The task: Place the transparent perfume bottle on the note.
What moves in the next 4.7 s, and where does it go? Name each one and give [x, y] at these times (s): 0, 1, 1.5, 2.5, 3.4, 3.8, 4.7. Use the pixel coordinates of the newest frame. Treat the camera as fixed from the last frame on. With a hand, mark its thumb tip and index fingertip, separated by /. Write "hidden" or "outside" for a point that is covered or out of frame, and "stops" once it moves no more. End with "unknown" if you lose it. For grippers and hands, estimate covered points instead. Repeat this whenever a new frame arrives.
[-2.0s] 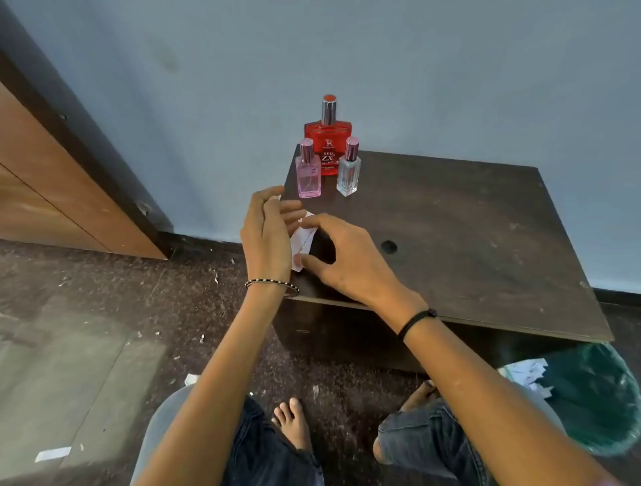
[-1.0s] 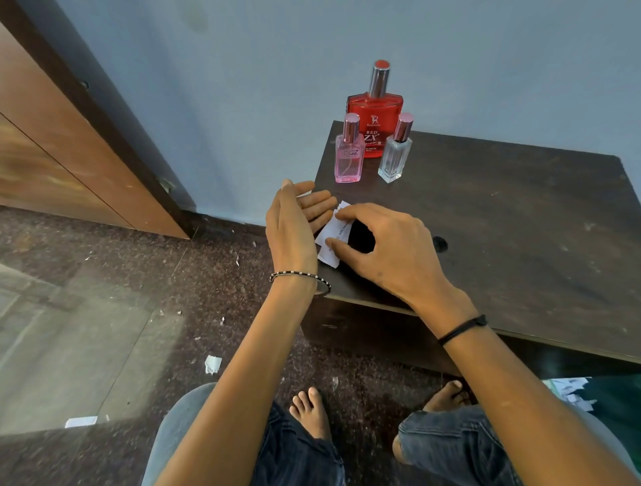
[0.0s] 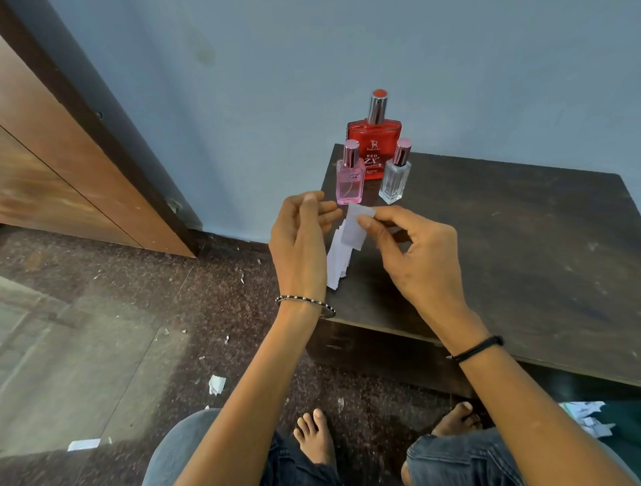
clear perfume bottle: [395, 180] [395, 180] [415, 186] [498, 226] [524, 226] [524, 228] [491, 230]
pink cap of clear bottle: [402, 151] [402, 151] [433, 155] [471, 177] [460, 180] [468, 183] [465, 189]
short white paper strip: [356, 226] [390, 217] [393, 212] [464, 177] [464, 194] [477, 200] [467, 208]
left hand: [307, 201]/[323, 200] [391, 211]/[384, 219] [384, 203]/[388, 194] [468, 173]/[476, 189] [453, 172]/[470, 180] [464, 174]/[478, 186] [463, 181]/[474, 197]
right hand: [366, 221]/[365, 211] [393, 184]/[414, 168] [410, 179]/[423, 174] [486, 215]/[475, 213] [531, 195]/[505, 171] [526, 195]/[505, 171] [471, 217]/[475, 194]

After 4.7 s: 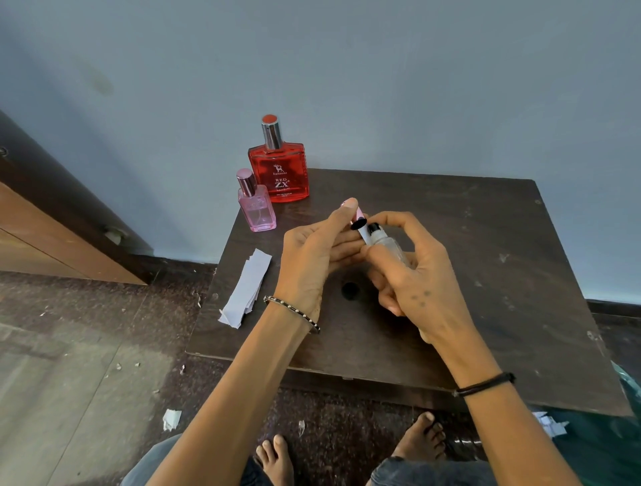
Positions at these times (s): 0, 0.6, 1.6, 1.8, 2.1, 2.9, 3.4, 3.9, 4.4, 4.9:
clear perfume bottle: [392, 253] [387, 266] [433, 248] [438, 236] [441, 232] [416, 244] [415, 246] [408, 243] [394, 237] [404, 239]
pink cap of clear bottle: [356, 215] [358, 215] [348, 211] [354, 209] [360, 206] [371, 198] [368, 200] [366, 199] [369, 198] [384, 196]
short white paper strip: [365, 233] hidden [365, 224] [371, 222] [380, 217] [392, 201] [390, 208] [395, 210] stops
left hand: [356, 207]/[370, 221] [354, 207]/[369, 221] [349, 200]/[366, 209] [353, 199]/[369, 206] [358, 197]/[376, 204] [366, 200]/[388, 191] [363, 199]/[385, 200] [360, 198]/[381, 199] [364, 199]/[386, 205] [344, 189]/[376, 202]
right hand: [367, 243]/[368, 220] [365, 241]/[360, 222] [415, 229]/[427, 228] [430, 218]/[430, 208] [442, 210]/[433, 206] [411, 230]/[412, 226] [394, 242]/[414, 222] [404, 241]/[420, 235] [379, 252]/[398, 227] [406, 240]/[404, 239]

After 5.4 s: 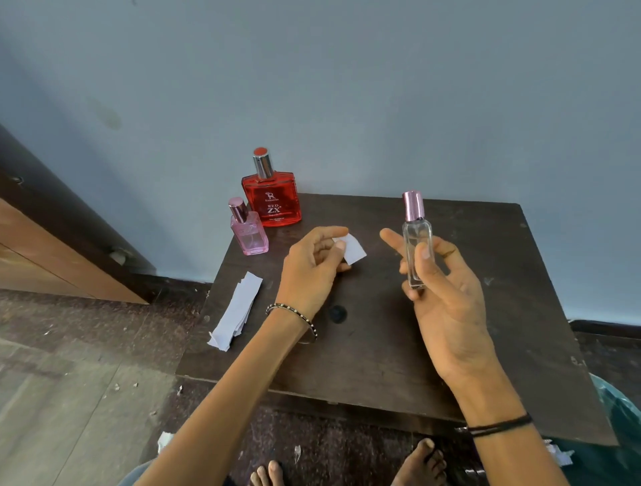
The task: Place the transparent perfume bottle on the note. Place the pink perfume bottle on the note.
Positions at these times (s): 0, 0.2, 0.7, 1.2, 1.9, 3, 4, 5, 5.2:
clear perfume bottle: [418, 248] [423, 242] [417, 241] [406, 241] [349, 208] stops
pink cap of clear bottle: [413, 205] [417, 200] [409, 201] [397, 201] [348, 186] stops
short white paper strip: [351, 248] [354, 233] [351, 236] [350, 241] stops
left hand: [339, 244]/[345, 231] [348, 233]/[328, 201] [345, 237]/[341, 220] [343, 239]/[344, 230] [341, 241]/[330, 214] [294, 240]/[299, 231] [224, 262]/[234, 267] stops
right hand: [416, 252]/[412, 241] [423, 243]/[415, 234] [415, 243]/[408, 230] [405, 242]/[398, 226] [343, 216]/[354, 195] [294, 287]/[302, 252] [199, 361]/[234, 295] [188, 345]/[223, 314] [185, 349]/[222, 320]

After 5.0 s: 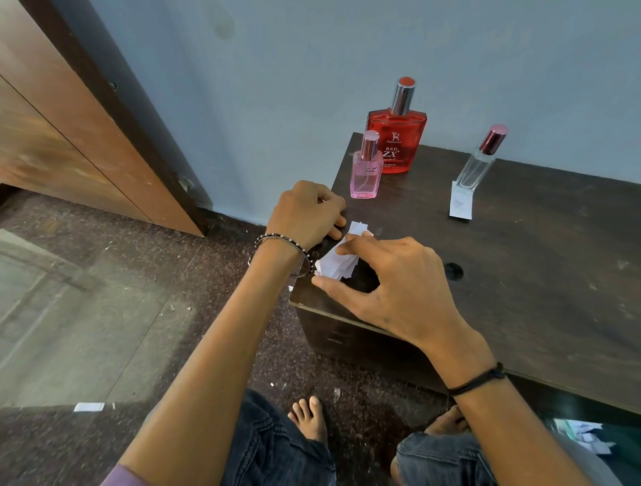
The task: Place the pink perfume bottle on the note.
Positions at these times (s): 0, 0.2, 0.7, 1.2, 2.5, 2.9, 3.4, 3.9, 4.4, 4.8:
pink perfume bottle: [366, 175] [366, 175] [366, 175] [366, 175] [366, 175] [365, 174] [422, 192] [480, 228] [531, 247] [529, 244]
pink cap of pink bottle: [370, 145] [370, 145] [370, 145] [370, 145] [370, 145] [369, 146] [435, 160] [515, 199] [550, 193] [536, 187]
long white paper strip: [340, 255] [338, 256] [333, 259] [349, 239] [367, 211] [360, 225] [375, 231] [440, 220] [481, 205] [536, 181]
left hand: [337, 200]/[345, 210] [339, 200]/[346, 211] [338, 202]/[346, 214] [339, 199]/[346, 211] [368, 204]/[370, 223] [369, 206]/[356, 209] [389, 207]/[385, 219] [430, 256]/[429, 205] [478, 182]/[497, 193] [532, 184]/[532, 195]
right hand: [319, 275]/[341, 252] [311, 279]/[339, 257] [325, 263]/[340, 263] [357, 238]/[353, 241] [394, 199]/[401, 187] [351, 175]/[380, 153] [412, 193]/[433, 175] [473, 227]/[492, 209] [530, 224]/[526, 210] [528, 223]/[508, 215]

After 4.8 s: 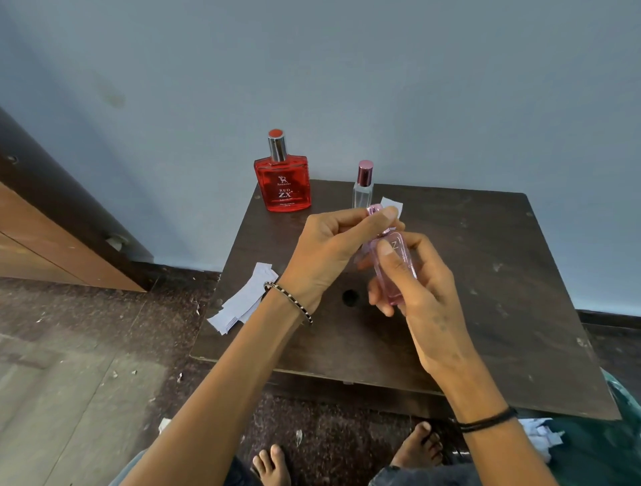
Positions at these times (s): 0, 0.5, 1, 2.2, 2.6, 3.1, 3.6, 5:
pink perfume bottle: [394, 267] [413, 270] [400, 269] [395, 273] [420, 261] [416, 265] [386, 272] [435, 250]
pink cap of pink bottle: [380, 217] [348, 206] [352, 212] [364, 226] [356, 222] [358, 219] [364, 219] [430, 202]
long white paper strip: [390, 209] [358, 228] [364, 236] [371, 246] [372, 243] [371, 242] [374, 233] [396, 248]
left hand: [384, 213]/[393, 221] [354, 194]/[369, 206] [357, 201]/[369, 211] [369, 215]/[379, 227] [360, 211]/[374, 220] [360, 209]/[374, 218] [361, 209]/[379, 220] [387, 226]/[409, 225]
right hand: [381, 249]/[374, 241] [405, 245]/[392, 245] [395, 234]/[381, 216] [363, 262]/[378, 227] [385, 262]/[427, 232] [411, 251]/[406, 238] [381, 261]/[390, 242] [447, 244]/[458, 236]

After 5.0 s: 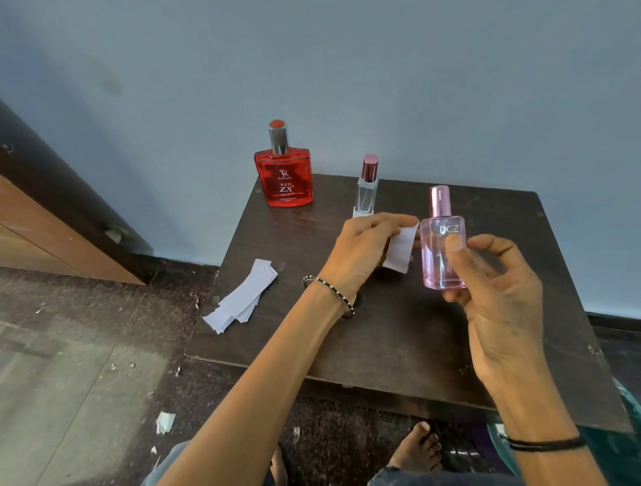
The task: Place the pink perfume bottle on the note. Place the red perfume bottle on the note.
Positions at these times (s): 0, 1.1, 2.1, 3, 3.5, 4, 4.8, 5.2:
pink perfume bottle: [443, 252] [462, 251] [454, 238] [415, 188] stops
pink cap of pink bottle: [440, 200] [462, 199] [465, 192] [424, 161] stops
long white paper strip: [401, 248] [415, 238] [409, 228] [408, 232] stops
left hand: [391, 224]/[415, 224] [413, 228]/[406, 232] [413, 236]/[406, 218] [413, 234]/[407, 216] [392, 242]/[395, 230] [276, 221]/[286, 216] [253, 234]/[263, 239] [253, 235]/[262, 240]
right hand: [455, 245]/[468, 236] [476, 248]/[481, 241] [459, 235]/[469, 216] [411, 196]/[424, 174] [421, 243]/[437, 207] [281, 286]/[288, 256] [255, 309]/[264, 275] [267, 305]/[265, 278]

